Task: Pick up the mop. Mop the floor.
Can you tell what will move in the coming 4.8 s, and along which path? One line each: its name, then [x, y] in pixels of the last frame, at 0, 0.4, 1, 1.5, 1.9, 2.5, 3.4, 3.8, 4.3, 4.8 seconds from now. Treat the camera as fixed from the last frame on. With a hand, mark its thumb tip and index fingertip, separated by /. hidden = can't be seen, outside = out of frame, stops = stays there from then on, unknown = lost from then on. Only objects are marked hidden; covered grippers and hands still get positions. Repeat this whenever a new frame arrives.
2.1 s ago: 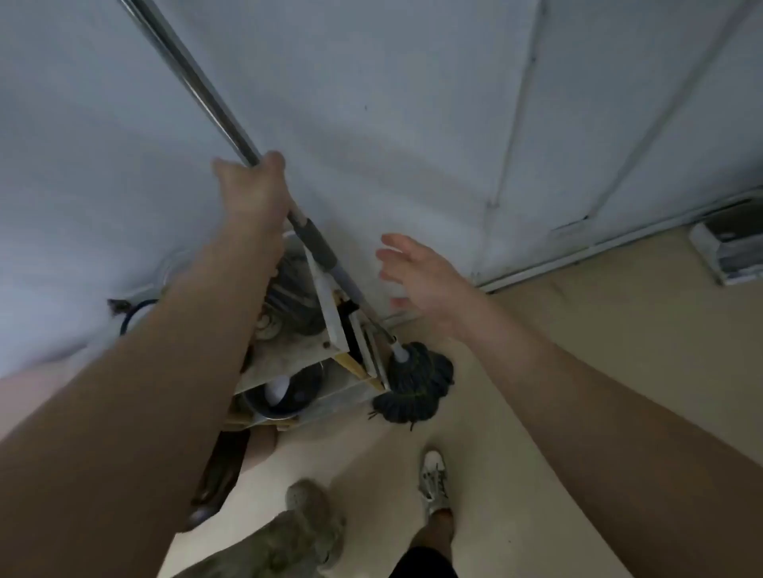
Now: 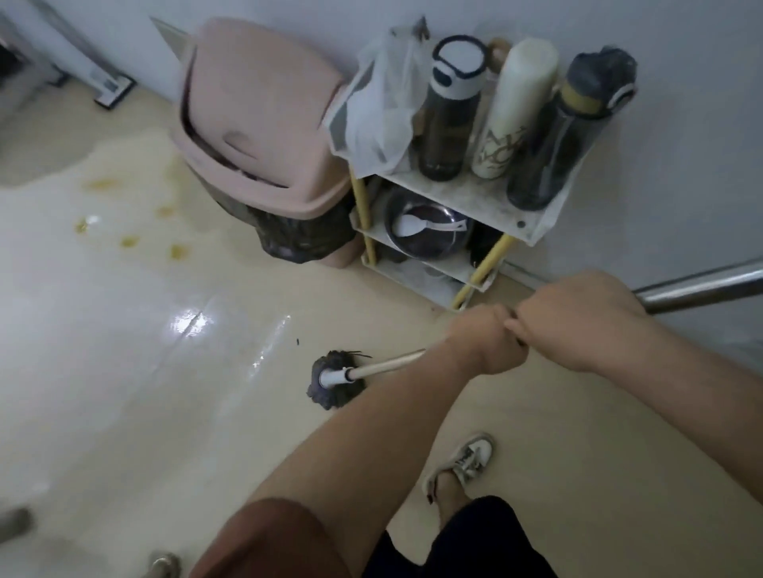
gray string mop with metal handle: [352, 374] [121, 347] outside outside outside outside outside outside outside outside

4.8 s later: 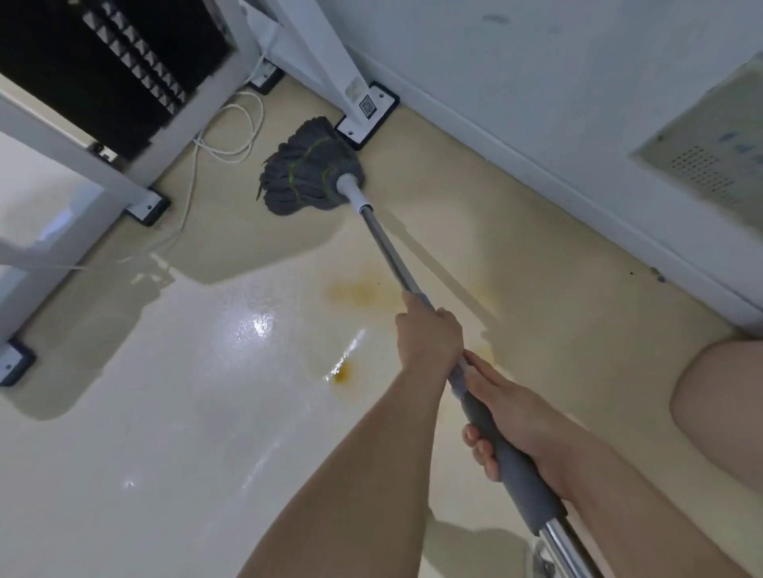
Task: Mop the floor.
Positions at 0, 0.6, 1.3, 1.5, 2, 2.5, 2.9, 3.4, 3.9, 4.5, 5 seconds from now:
gray string mop with metal handle: [365, 210] [385, 276] [367, 246] [466, 234] [626, 212] [513, 239] [229, 345] [177, 403] [273, 430] outside outside
left hand: [436, 311]/[418, 302] [452, 384]/[441, 375] [449, 325]/[421, 321] [540, 320]/[499, 312] [714, 303]/[650, 290] [595, 317]/[569, 317] [318, 406]/[307, 414] [290, 457]/[279, 446] [381, 500]/[352, 473] outside outside
right hand: [459, 363]/[444, 343] [459, 417]/[456, 435] [464, 357]/[469, 382] [572, 353]/[567, 372] outside/[762, 339] [624, 348]/[610, 355] [330, 449]/[328, 447] [306, 500]/[295, 510] [393, 545]/[386, 519] outside outside

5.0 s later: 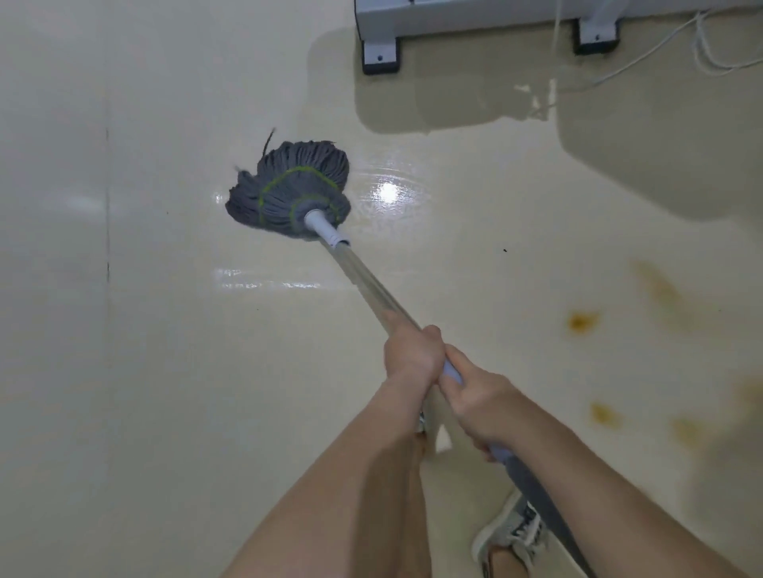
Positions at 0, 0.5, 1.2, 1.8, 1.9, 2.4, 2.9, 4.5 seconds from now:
gray string mop with metal handle: [341, 247] [616, 365] [496, 410] [268, 408] [290, 409] [571, 416] [434, 387] outside
left hand: [427, 329]/[386, 312] [696, 509]/[622, 440] [536, 506]/[529, 487] [358, 425]/[344, 425] [393, 443]/[379, 425] unknown
right hand: [440, 365]/[429, 347] [737, 574]/[712, 546] [554, 569]/[528, 525] [360, 486]/[375, 478] [396, 478]/[405, 485] outside/[747, 540] [562, 459]/[555, 463] outside

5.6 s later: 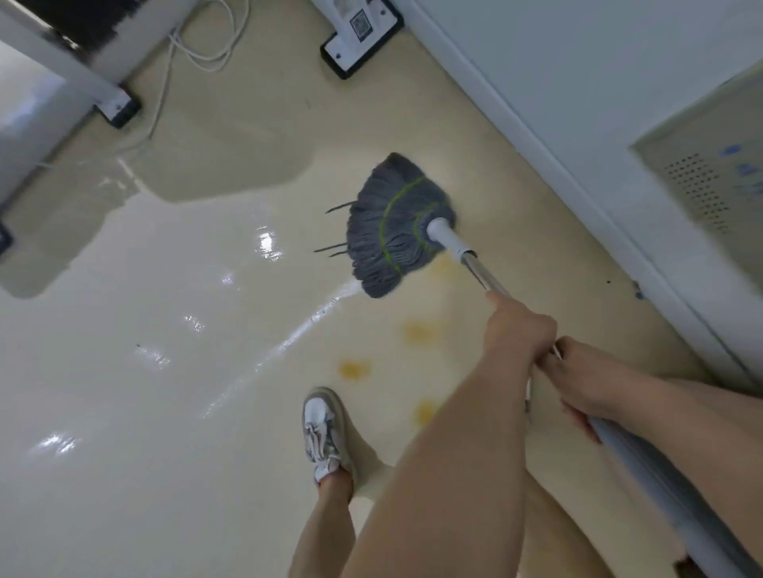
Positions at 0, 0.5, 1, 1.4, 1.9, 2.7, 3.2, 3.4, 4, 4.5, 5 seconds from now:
gray string mop with metal handle: [466, 256] [424, 285] [385, 313] [398, 305] [141, 439] [325, 418] [386, 383] [289, 388] [231, 335] [477, 188] [371, 318]

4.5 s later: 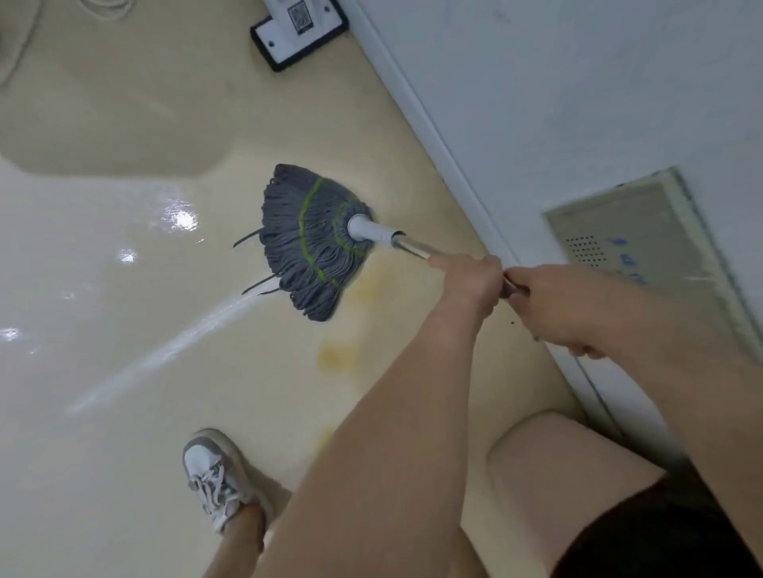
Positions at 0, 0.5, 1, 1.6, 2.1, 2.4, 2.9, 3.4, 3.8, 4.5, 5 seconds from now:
gray string mop with metal handle: [397, 240] [266, 369] outside outside outside outside outside outside outside outside [238, 563]
left hand: [484, 264]/[447, 267] [361, 380]/[317, 380] [61, 570]/[62, 573] outside unknown
right hand: [507, 284]/[501, 295] [371, 424]/[361, 413] outside outside outside outside outside outside outside outside outside

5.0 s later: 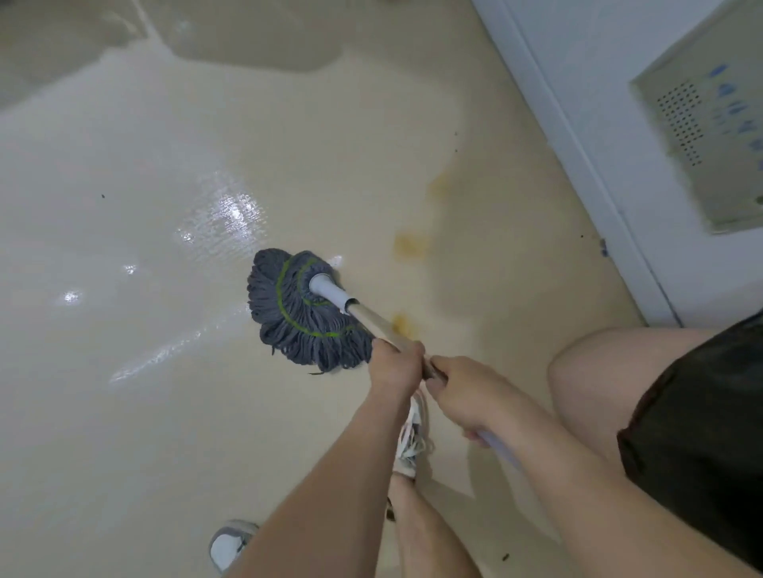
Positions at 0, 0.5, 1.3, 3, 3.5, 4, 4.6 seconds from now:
gray string mop with metal handle: [351, 305] [418, 210] [502, 174] [375, 297] [192, 322] [425, 373] [594, 336]
left hand: [419, 345]/[409, 351] [437, 274]/[441, 281] [516, 263]/[493, 244] [420, 367]/[413, 372] [261, 364]/[268, 374] [484, 447]/[479, 446] [591, 409]/[598, 415]
right hand: [433, 378]/[426, 384] [460, 297]/[447, 293] [520, 256]/[498, 263] [418, 393]/[418, 393] [259, 394]/[261, 387] [491, 476]/[486, 486] [594, 427]/[583, 441]

